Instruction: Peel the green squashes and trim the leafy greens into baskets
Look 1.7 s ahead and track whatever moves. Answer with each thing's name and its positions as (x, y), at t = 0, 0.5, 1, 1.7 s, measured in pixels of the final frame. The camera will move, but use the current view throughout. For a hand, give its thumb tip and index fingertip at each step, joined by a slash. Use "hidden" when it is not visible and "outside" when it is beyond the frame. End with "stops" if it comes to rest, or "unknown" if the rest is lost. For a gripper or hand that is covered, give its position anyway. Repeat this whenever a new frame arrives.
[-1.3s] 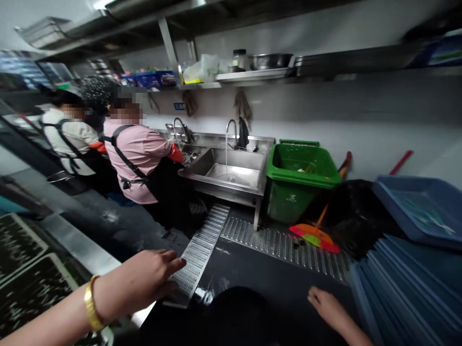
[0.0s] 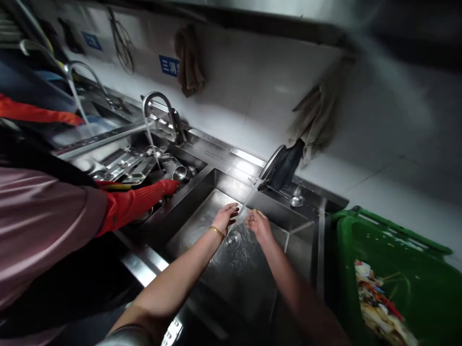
left hand: (243, 211)/(243, 208) (248, 202)/(252, 203) (244, 203)/(252, 202) (246, 199)/(248, 199)

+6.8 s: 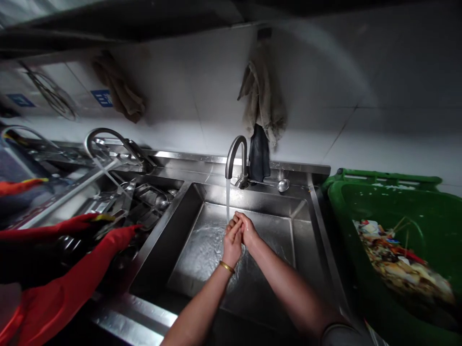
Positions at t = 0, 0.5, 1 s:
left hand: (242, 230)/(242, 224) (228, 212)/(236, 217) unknown
right hand: (235, 211)/(239, 222) (226, 213)/(229, 224) (228, 216)/(231, 228)

